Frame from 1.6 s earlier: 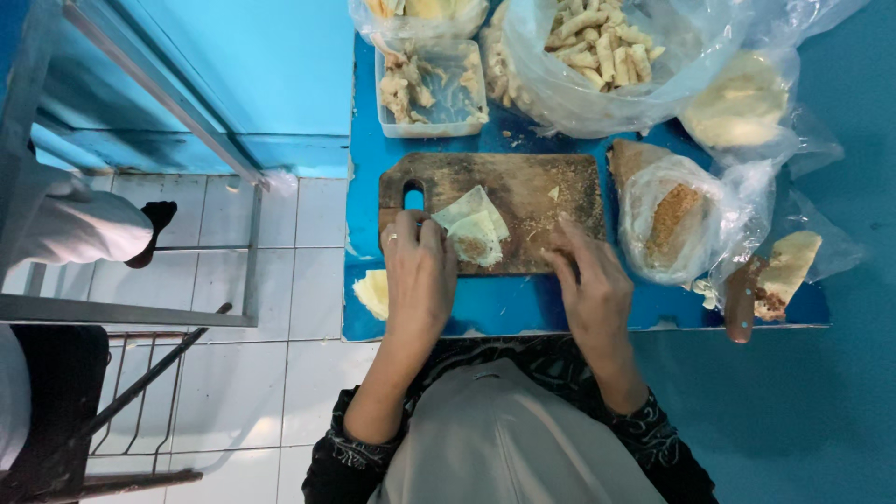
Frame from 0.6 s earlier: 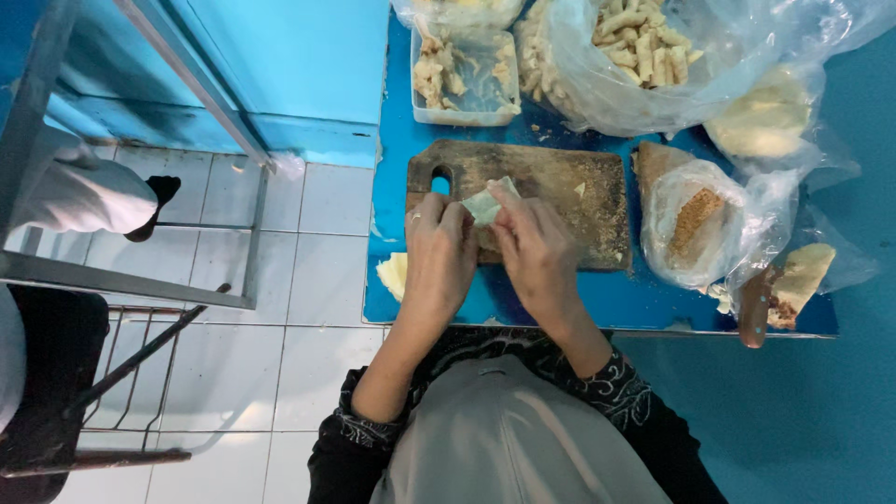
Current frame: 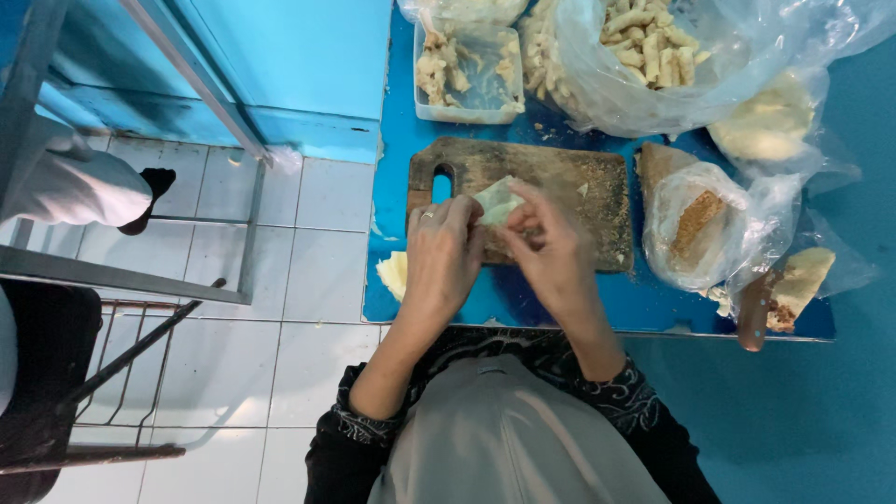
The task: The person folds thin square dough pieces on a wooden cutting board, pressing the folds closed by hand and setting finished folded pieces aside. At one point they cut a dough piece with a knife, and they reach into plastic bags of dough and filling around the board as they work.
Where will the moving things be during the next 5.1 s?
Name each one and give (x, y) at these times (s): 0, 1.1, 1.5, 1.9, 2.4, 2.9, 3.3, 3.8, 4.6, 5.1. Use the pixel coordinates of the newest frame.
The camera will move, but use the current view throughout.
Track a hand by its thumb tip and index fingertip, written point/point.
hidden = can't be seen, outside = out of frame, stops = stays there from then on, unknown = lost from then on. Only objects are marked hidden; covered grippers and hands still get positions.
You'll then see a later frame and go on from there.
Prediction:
left hand: (478, 227)/(474, 217) (472, 228)/(472, 215) (484, 235)/(486, 212) (485, 230)/(495, 202) (475, 242)/(477, 232) (477, 228)/(480, 219) (487, 215)/(488, 209) (485, 218)/(483, 211) (484, 222)/(489, 211) (499, 217)/(500, 200)
right hand: (504, 229)/(514, 182) (529, 226)/(533, 196) (524, 251)/(532, 239) (525, 244)/(529, 234) (511, 241)/(511, 225) (509, 225)/(510, 214) (509, 227)/(509, 217) (507, 222)/(518, 211) (508, 217)/(519, 206) (511, 211)/(522, 201)

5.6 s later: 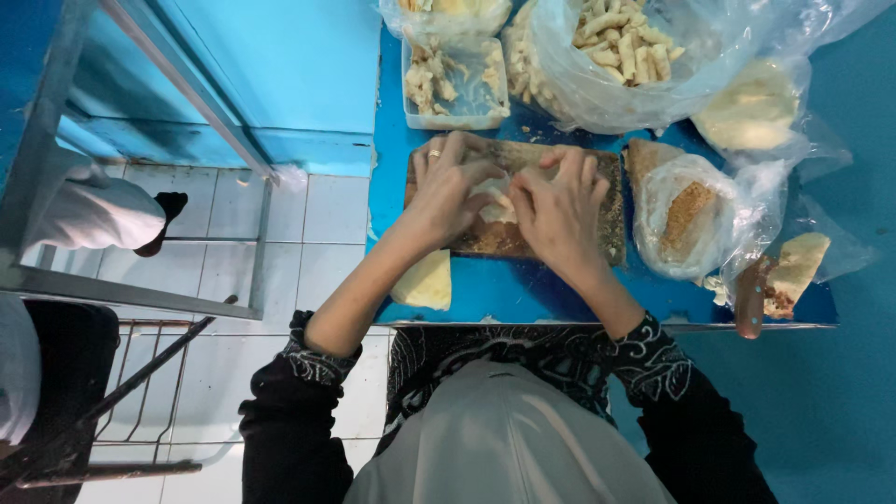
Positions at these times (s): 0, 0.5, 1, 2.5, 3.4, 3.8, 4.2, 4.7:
thin dough wrapper: (500, 188) (508, 183) (664, 16) hidden hidden hidden hidden hidden
thin dough wrapper: (497, 210) (497, 210) (509, 206) (528, 229) (500, 229) stops
left hand: (487, 204)/(498, 180) (475, 208)/(475, 187) (488, 192)/(505, 177) (501, 237)/(506, 222) (476, 249)/(478, 222) (478, 257)/(488, 223) (486, 248)/(496, 220) (476, 256)/(478, 242)
right hand: (511, 192)/(520, 190) (514, 192)/(524, 185) (674, 13)/outside (666, 244)/(672, 226) (508, 249)/(498, 229) (526, 266)/(528, 233) (519, 243)/(518, 228) (504, 269)/(511, 243)

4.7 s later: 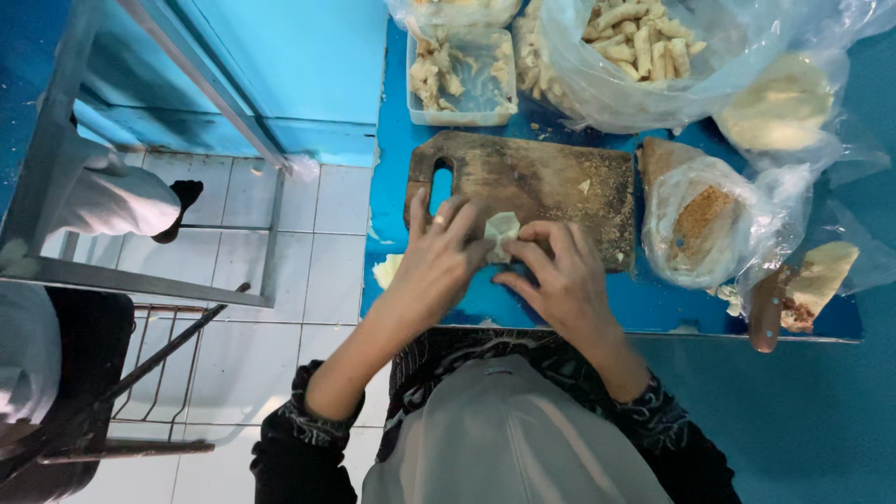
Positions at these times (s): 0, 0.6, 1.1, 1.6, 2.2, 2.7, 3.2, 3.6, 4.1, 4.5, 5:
thin dough wrapper: (501, 237) (505, 230) (503, 227) (502, 224) (505, 217) (506, 214) (504, 198) hidden hidden hidden hidden
stack of pale yellow dough wrappers: (391, 272) (391, 272) (391, 272) (391, 272) (391, 272) (391, 272) (391, 272) (432, 293) (486, 283) (639, 205) (647, 267)
left hand: (476, 258)/(479, 244) (490, 241)/(485, 231) (489, 236)/(487, 225) (488, 226)/(483, 213) (492, 218)/(490, 191) (469, 180)/(461, 154) (405, 264)/(393, 243) (424, 288)/(410, 264) (456, 276)/(449, 246) (458, 253)/(439, 217) (457, 260)/(428, 221)
right hand: (504, 273)/(511, 247) (510, 246)/(520, 230) (515, 233)/(524, 227) (511, 237)/(519, 230) (519, 223)/(526, 210) (525, 228)/(517, 196) (510, 216)/(511, 184) (617, 100)/(637, 76) (462, 293)/(461, 223) (603, 212)/(623, 165) (625, 263)/(645, 224)

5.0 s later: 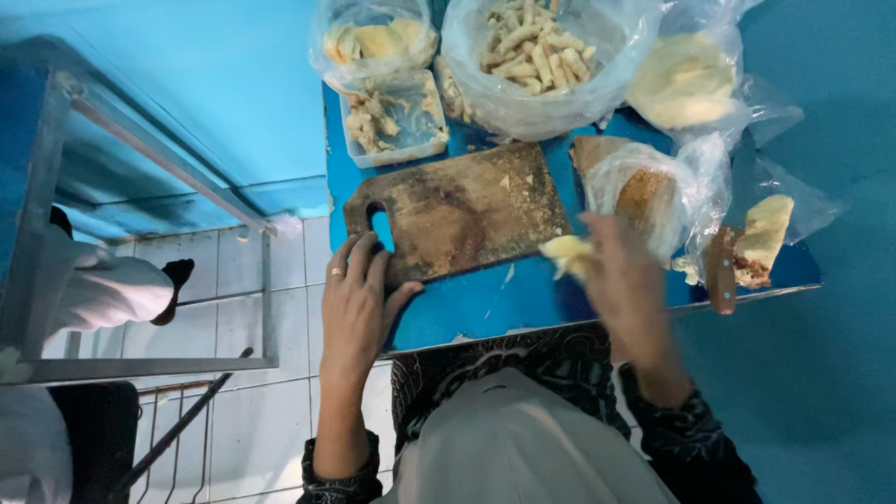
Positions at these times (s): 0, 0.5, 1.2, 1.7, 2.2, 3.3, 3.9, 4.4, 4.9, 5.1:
wooden cutting board: (459, 216) (461, 219) (472, 231) stops
stack of pale yellow dough wrappers: (567, 255) (538, 220) (523, 216) (462, 270) (462, 271) (379, 294) stops
thin dough wrapper: hidden hidden hidden hidden hidden (499, 300) (530, 260) (462, 237) stops
thin dough wrapper: hidden hidden hidden hidden hidden hidden (426, 273) (387, 278) (463, 266) (464, 281)
left hand: (418, 284)/(384, 253) (427, 301)/(397, 265) (441, 292)/(396, 241) (449, 278)/(459, 274) (466, 285)/(463, 272) (489, 289)/(485, 274) (398, 265)/(412, 263) (363, 290)/(382, 284) (452, 289)/(457, 276) (461, 287)/(449, 275)
right hand: (574, 256)/(582, 216) (539, 216)/(542, 174) (528, 218)/(533, 172) (470, 297)/(478, 260) (497, 274)/(492, 266) (510, 293)/(502, 288) (557, 251)/(544, 237) (466, 264)/(455, 240) (482, 277)/(479, 237) (489, 289)/(478, 255)

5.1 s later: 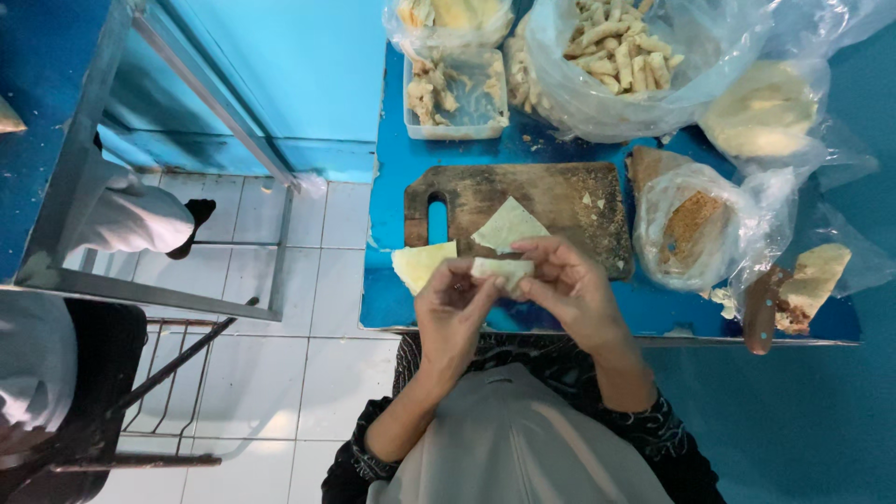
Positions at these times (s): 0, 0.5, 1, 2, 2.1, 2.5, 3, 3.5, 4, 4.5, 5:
thin dough wrapper: (501, 272) (512, 237) (513, 237) hidden hidden hidden hidden hidden hidden hidden hidden
left hand: (498, 277)/(487, 262) (494, 250)/(495, 242) (494, 259)/(492, 247) (517, 257)/(494, 236) (519, 257)/(495, 240) (519, 258)/(493, 241) (520, 259)/(497, 236) (518, 259)/(496, 234) (522, 262)/(500, 238) (528, 261)/(502, 241) (476, 250)/(465, 242)
right hand: (524, 285)/(519, 249) (525, 239)/(532, 182) (525, 241)/(527, 186) (465, 99)/(435, 100) (462, 105)/(426, 108) (486, 117)/(459, 126) (551, 234)/(509, 201) (557, 242)/(511, 215) (645, 252)/(627, 231) (694, 244)/(691, 209) (664, 256)/(686, 234)

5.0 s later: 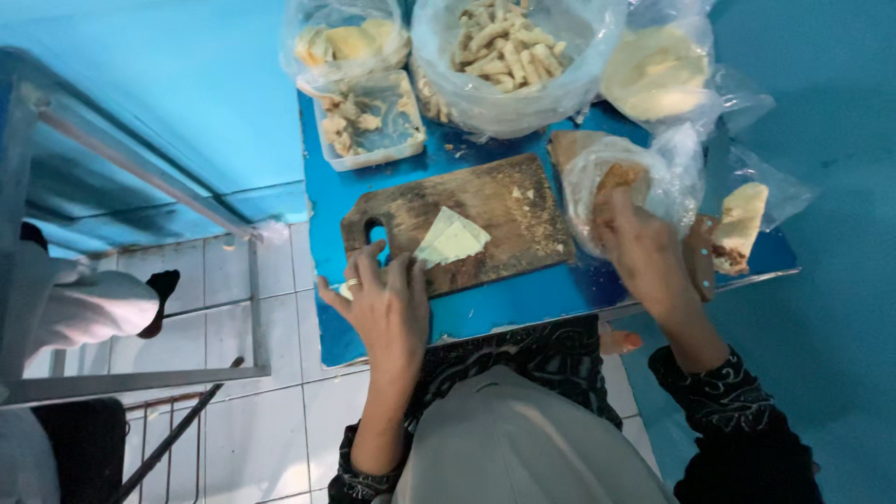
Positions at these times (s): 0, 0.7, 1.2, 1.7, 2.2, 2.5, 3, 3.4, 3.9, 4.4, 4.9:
thin dough wrapper: (451, 238) (445, 232) (454, 233) (454, 233) (448, 232) (446, 233) (447, 222) (448, 225) (451, 216) (447, 212) (439, 208)
left hand: (418, 265)/(405, 260) (422, 259)/(416, 256) (441, 253)/(436, 251) (439, 249)/(437, 242) (438, 252)/(434, 250) (428, 265)/(428, 252) (437, 238)/(430, 224) (431, 245)/(433, 233) (439, 215)/(434, 210) (441, 224)/(435, 216) (427, 207)/(422, 174)
right hand: (600, 229)/(615, 204) (445, 257)/(436, 234) (476, 238)/(485, 228) (474, 238)/(482, 230) (467, 238)/(466, 227) (468, 251)/(456, 236) (461, 233)/(468, 226) (462, 243)/(463, 234) (456, 221)/(461, 207) (456, 221)/(462, 212) (457, 207)/(453, 193)

